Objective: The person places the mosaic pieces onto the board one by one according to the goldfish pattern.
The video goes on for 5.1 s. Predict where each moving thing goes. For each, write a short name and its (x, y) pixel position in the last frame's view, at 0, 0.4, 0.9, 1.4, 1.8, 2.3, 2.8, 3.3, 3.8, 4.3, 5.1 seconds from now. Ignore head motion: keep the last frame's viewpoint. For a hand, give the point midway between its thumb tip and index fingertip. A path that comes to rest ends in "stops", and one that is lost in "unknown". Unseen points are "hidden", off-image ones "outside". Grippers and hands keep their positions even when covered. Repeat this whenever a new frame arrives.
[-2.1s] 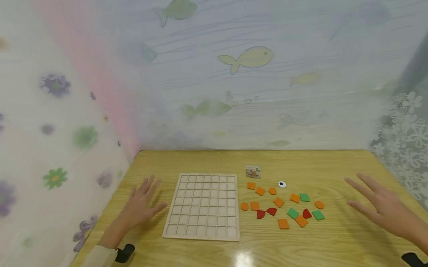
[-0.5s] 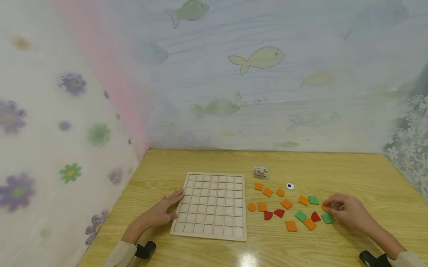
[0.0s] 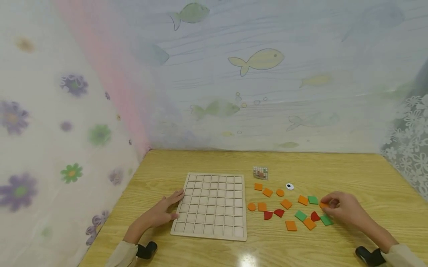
orange round mosaic piece: (324, 205) (311, 199) (272, 193) (240, 191) (222, 189) (201, 188) (191, 191) stops
right hand: (318, 207) (306, 199) (268, 194) (236, 192) (219, 189) (198, 190) (186, 191) (186, 191) (190, 195) (214, 202) (245, 206)

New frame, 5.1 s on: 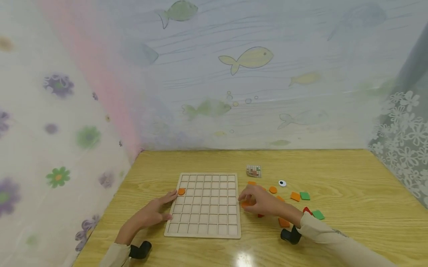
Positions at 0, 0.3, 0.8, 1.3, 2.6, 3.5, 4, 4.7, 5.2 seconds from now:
orange round mosaic piece: (245, 205) (245, 206) (244, 206) (243, 206) (221, 204) (189, 205) (180, 208) stops
right hand: (239, 204) (241, 207) (241, 206) (241, 205) (218, 206) (186, 207) (177, 208) (176, 210) (187, 212)

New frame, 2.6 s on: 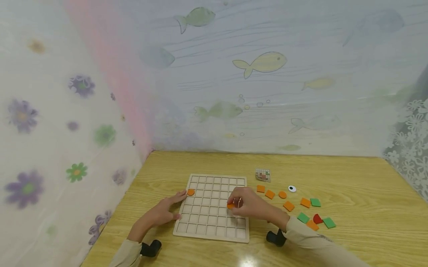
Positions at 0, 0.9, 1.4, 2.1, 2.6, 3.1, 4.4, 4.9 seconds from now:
orange round mosaic piece: (230, 206) (199, 206) (189, 208) stops
right hand: (227, 207) (196, 207) (186, 208) (185, 210) (196, 212) (219, 209) (275, 192) (277, 195)

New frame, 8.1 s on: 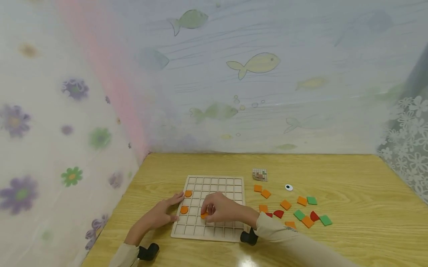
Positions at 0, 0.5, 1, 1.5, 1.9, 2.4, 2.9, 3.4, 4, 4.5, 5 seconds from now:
orange round mosaic piece: (204, 216) (191, 220) stops
red quarter-circle mosaic piece: (279, 214) (279, 214) (279, 214) (279, 214) (279, 214) (279, 214) (279, 214) (279, 213) (276, 212) (262, 204) (245, 201)
right hand: (201, 217) (190, 222) (192, 220) (211, 219) (230, 213) (253, 203) (274, 201) (275, 214) (275, 212) (261, 206) (243, 202)

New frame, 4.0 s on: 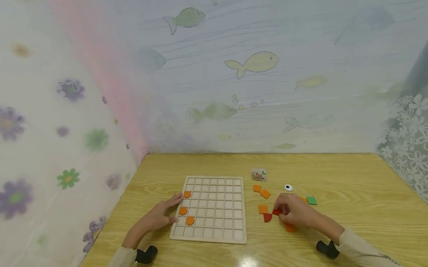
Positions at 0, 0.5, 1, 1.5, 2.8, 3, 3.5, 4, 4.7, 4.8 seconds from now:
red quarter-circle mosaic piece: (276, 212) (262, 205) (244, 201) (229, 196) (203, 196) stops
right hand: (275, 213) (261, 207) (243, 203) (227, 198) (201, 197) (202, 196) (201, 197) (211, 196) (240, 192) (246, 192)

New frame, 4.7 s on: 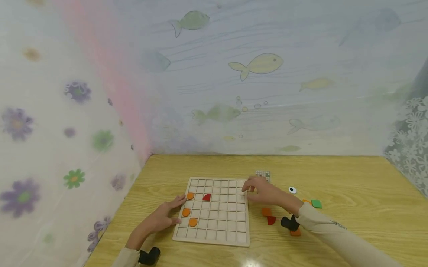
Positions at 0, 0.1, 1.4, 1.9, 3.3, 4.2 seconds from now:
orange square mosaic piece: hidden hidden (268, 197) (258, 199) (212, 204) (205, 206)
right hand: (243, 194) (249, 194) (265, 197) (255, 199) (209, 205) (202, 207)

